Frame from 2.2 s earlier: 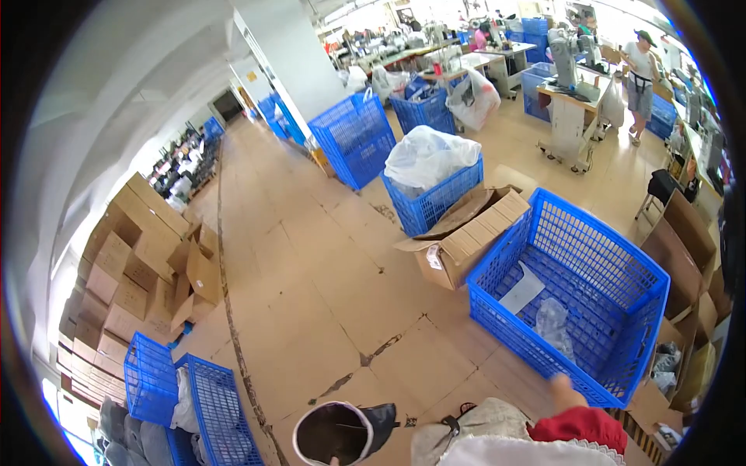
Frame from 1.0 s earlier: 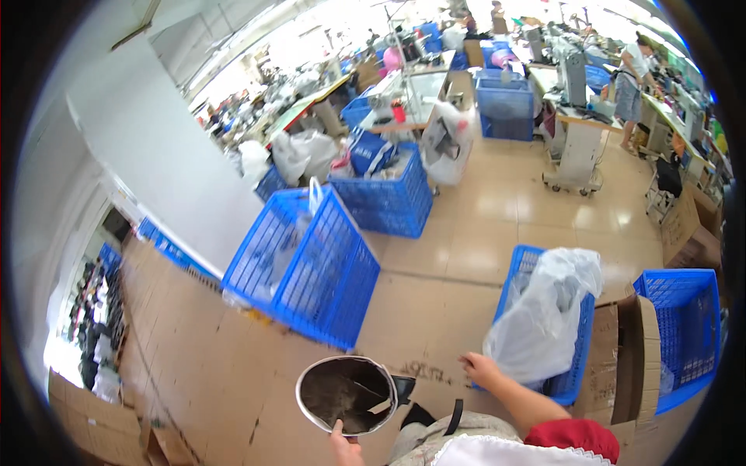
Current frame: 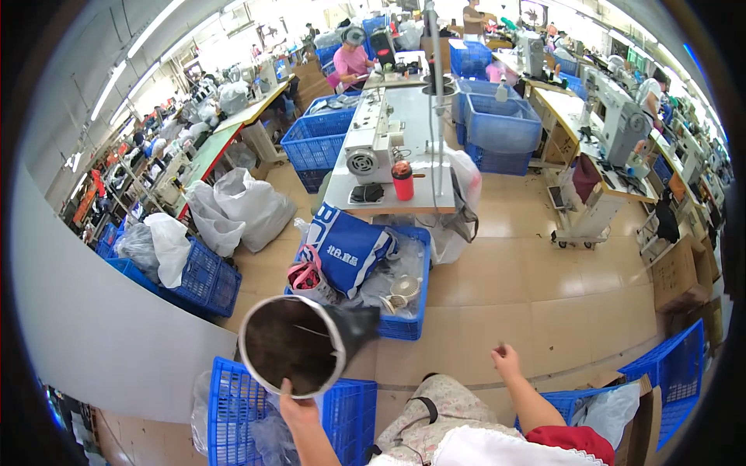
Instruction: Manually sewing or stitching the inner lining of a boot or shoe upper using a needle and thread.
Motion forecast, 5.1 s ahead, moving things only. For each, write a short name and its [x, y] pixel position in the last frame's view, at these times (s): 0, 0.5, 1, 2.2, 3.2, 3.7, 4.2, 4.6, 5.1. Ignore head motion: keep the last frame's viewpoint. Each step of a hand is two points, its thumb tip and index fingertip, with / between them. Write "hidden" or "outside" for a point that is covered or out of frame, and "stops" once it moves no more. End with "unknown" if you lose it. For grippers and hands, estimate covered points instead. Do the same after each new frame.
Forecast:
black boot upper with brown lining: [303, 344] [215, 315] [197, 322] [201, 203] [320, 104] [376, 102] [379, 97] stops
small thread snips: [502, 348] [401, 268] [308, 274] [227, 197] [300, 109] [334, 115] [349, 107] [343, 111] [337, 114]
left hand: [285, 379]/[284, 371] [222, 369]/[227, 366] [209, 375]/[214, 374] [196, 233]/[202, 236] [309, 118]/[315, 118] [370, 119]/[374, 122] [352, 113]/[356, 117] [352, 113]/[356, 119] [333, 116]/[337, 122]
right hand: [494, 349]/[496, 351] [394, 274]/[400, 277] [305, 278]/[307, 276] [218, 196]/[226, 200] [300, 109]/[306, 103] [333, 116]/[339, 113] [348, 109]/[353, 106] [342, 113]/[346, 111] [337, 116]/[340, 115]

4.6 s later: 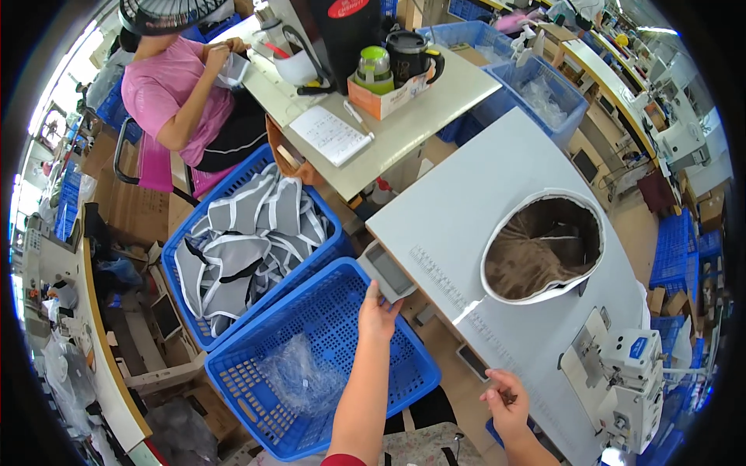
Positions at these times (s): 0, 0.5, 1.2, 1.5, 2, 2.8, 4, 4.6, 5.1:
small thread snips: [507, 396] [449, 389] [434, 390] [442, 388] [440, 385] [420, 354] [376, 367] [345, 312] [360, 298]
grey table drawer: [387, 271] [365, 294] stops
hand sewing needle: hidden hidden hidden hidden hidden [396, 343] hidden [333, 404] hidden
left hand: [372, 282]/[382, 278] [325, 325]/[336, 319] [368, 315]/[363, 311] [360, 313]/[354, 308] [358, 312]/[354, 310] [392, 353]/[389, 351] [362, 401]/[360, 397] [339, 415]/[338, 413] [329, 410]/[329, 404]
right hand: [489, 393]/[492, 375] [436, 386]/[435, 370] [422, 392]/[421, 378] [429, 390]/[428, 376] [425, 385]/[422, 373] [395, 360]/[395, 364] [373, 374]/[377, 366] [358, 314]/[350, 308] [393, 428]/[391, 422]

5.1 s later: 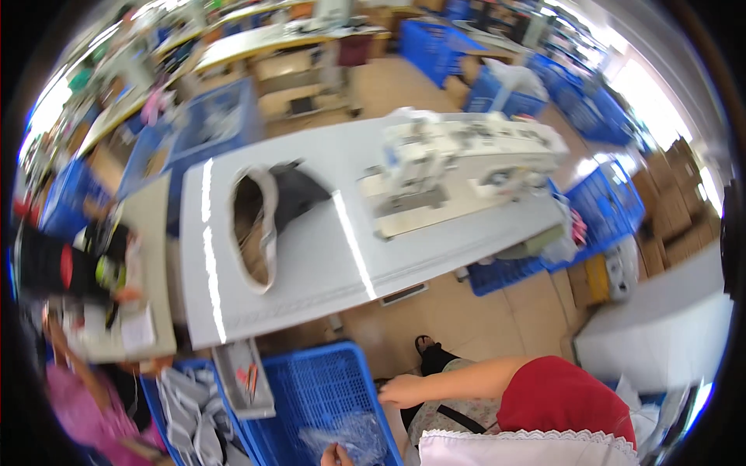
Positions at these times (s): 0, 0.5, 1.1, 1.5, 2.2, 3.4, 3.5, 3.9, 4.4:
translucent plastic bag with red print: hidden hidden hidden hidden [605, 187] [605, 187] [605, 187] [605, 187] [587, 194]
left hand: [338, 448]/[336, 446] [428, 360]/[418, 356] [554, 328]/[552, 326] [541, 321]/[538, 319] [543, 253]/[534, 251] [613, 198]/[611, 198] [613, 197]/[611, 197] [607, 193]/[606, 192] [610, 197]/[611, 196]
right hand: [391, 403]/[387, 402] [526, 372]/[524, 372] [550, 373]/[547, 374] [546, 364]/[543, 368] [557, 316]/[554, 317] [636, 226]/[636, 223] [635, 225]/[634, 222] [628, 229]/[627, 227] [592, 230]/[587, 225]

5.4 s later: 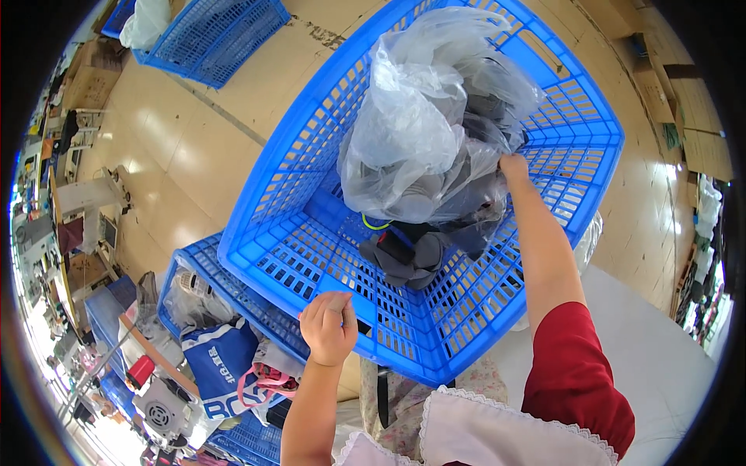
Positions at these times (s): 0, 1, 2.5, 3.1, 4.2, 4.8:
hand sewing needle: hidden hidden [322, 428] outside outside outside
black thread spool with red core: [399, 243] hidden [440, 356] [450, 387] [401, 391] [393, 405]
translucent plastic bag with red print: [414, 140] [375, 194] stops
clear plastic bag of grey fabric pieces: [472, 122] [456, 144] stops
left hand: [344, 299]/[345, 298] [345, 298]/[346, 298] [334, 434]/[338, 429] outside outside outside
right hand: [502, 155]/[505, 155] [441, 286]/[442, 281] [495, 414]/[397, 433] [499, 462]/outside outside/[376, 446] outside/[374, 445]

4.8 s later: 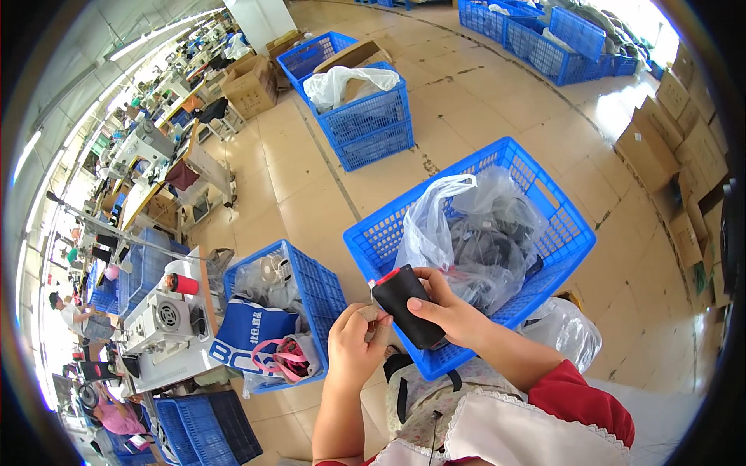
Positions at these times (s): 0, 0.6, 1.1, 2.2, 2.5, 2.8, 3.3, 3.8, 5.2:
hand sewing needle: [373, 298] hidden hidden [363, 319] [335, 337] [269, 396] [232, 430] [206, 452] [181, 455]
black thread spool with red core: [410, 308] [411, 328] [433, 319] [440, 307] [407, 323] [333, 371] [244, 431] [224, 443] [206, 412]
left hand: [388, 318]/[380, 318] [347, 294]/[371, 297] [366, 294]/[373, 305] [364, 327]/[369, 330] [334, 347]/[340, 350] [272, 407]/[279, 407] [250, 465]/[244, 463] [217, 457]/[210, 458] [182, 458]/[185, 459]
right hand: [410, 299]/[406, 275] [413, 341]/[396, 300] [436, 320]/[417, 298] [444, 288]/[425, 303] [411, 300]/[386, 321] [326, 351]/[309, 374] [232, 416]/[229, 435] [214, 428]/[213, 446] [198, 407]/[208, 414]

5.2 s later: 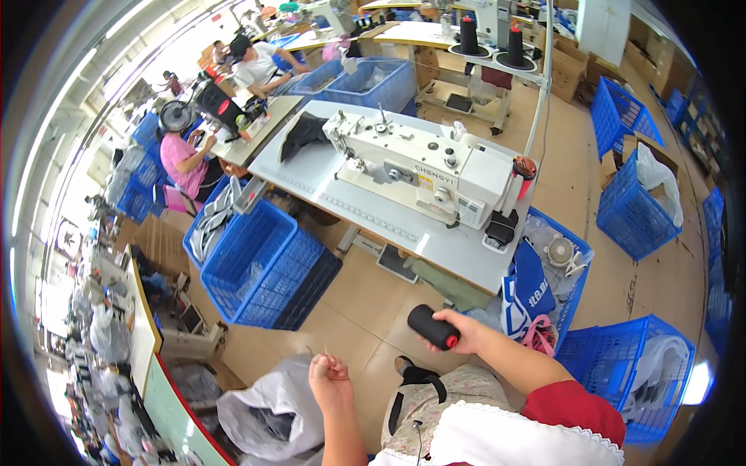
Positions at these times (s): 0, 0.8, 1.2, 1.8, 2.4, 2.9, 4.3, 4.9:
hand sewing needle: [325, 352] [335, 218] [347, 205] [352, 200] [345, 184] [337, 204] [316, 186] [323, 180]
black thread spool with red core: [434, 326] [421, 238] [410, 216] stops
left hand: [324, 358]/[324, 361] [338, 224]/[337, 225] [345, 214]/[344, 214] [351, 207]/[351, 206] [346, 191]/[346, 191] [336, 214]/[335, 213] [308, 193]/[313, 194] [312, 184]/[319, 181]
right hand: [437, 316]/[424, 326] [434, 236]/[414, 239] [359, 214]/[363, 211] [357, 190]/[353, 193] [350, 176]/[345, 177] [343, 209]/[350, 201] [324, 185]/[325, 184] [325, 177]/[327, 176]

